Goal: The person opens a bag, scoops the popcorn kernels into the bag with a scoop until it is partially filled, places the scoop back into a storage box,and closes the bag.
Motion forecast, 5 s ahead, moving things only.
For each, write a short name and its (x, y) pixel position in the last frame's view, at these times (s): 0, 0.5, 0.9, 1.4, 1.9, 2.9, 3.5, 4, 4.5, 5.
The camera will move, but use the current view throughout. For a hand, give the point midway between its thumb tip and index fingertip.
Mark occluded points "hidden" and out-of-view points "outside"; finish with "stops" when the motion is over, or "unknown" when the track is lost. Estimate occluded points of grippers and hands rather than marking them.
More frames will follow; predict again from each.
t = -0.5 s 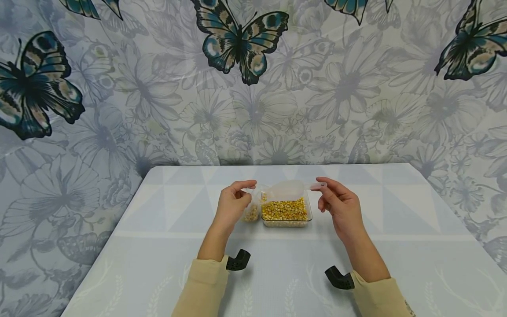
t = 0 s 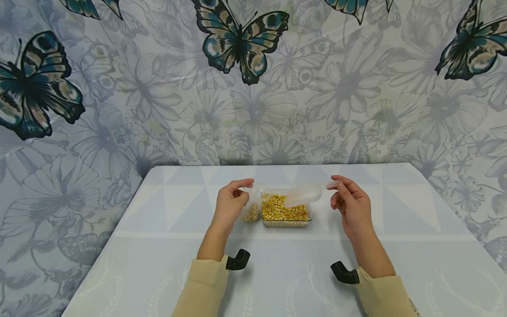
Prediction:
translucent plastic scoop: (306, 195) (306, 199) (302, 200) (299, 202) (298, 203) (296, 204) (294, 202) (294, 197) (295, 189) (289, 186)
right hand: (335, 180) (328, 187) (323, 191) (317, 199) (317, 200) (314, 204) (317, 201) (320, 197) (324, 191) (321, 189)

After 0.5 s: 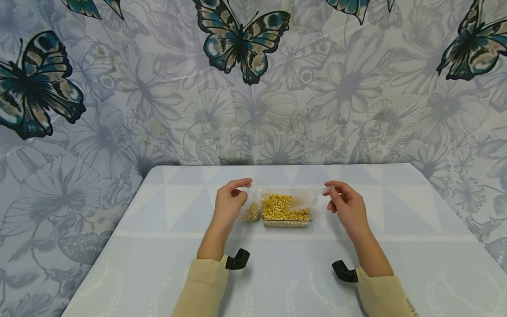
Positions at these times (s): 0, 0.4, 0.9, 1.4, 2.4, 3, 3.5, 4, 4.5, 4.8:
translucent plastic scoop: (307, 199) (303, 200) (300, 203) (299, 204) (297, 204) (295, 203) (294, 198) (296, 189) (290, 187) (286, 189)
right hand: (328, 187) (324, 192) (318, 199) (317, 200) (315, 204) (317, 202) (321, 198) (325, 191) (321, 189) (316, 191)

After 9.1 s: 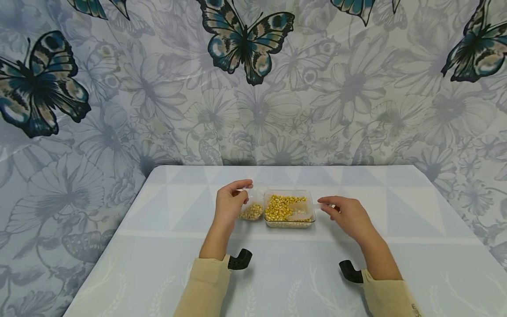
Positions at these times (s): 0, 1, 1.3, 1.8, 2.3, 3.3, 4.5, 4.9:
translucent plastic scoop: (303, 209) (300, 207) (298, 205) (300, 202) (301, 194) (289, 192) stops
right hand: (321, 207) (321, 206) (324, 204) (327, 202) (328, 197) (318, 195) (316, 190) (317, 189)

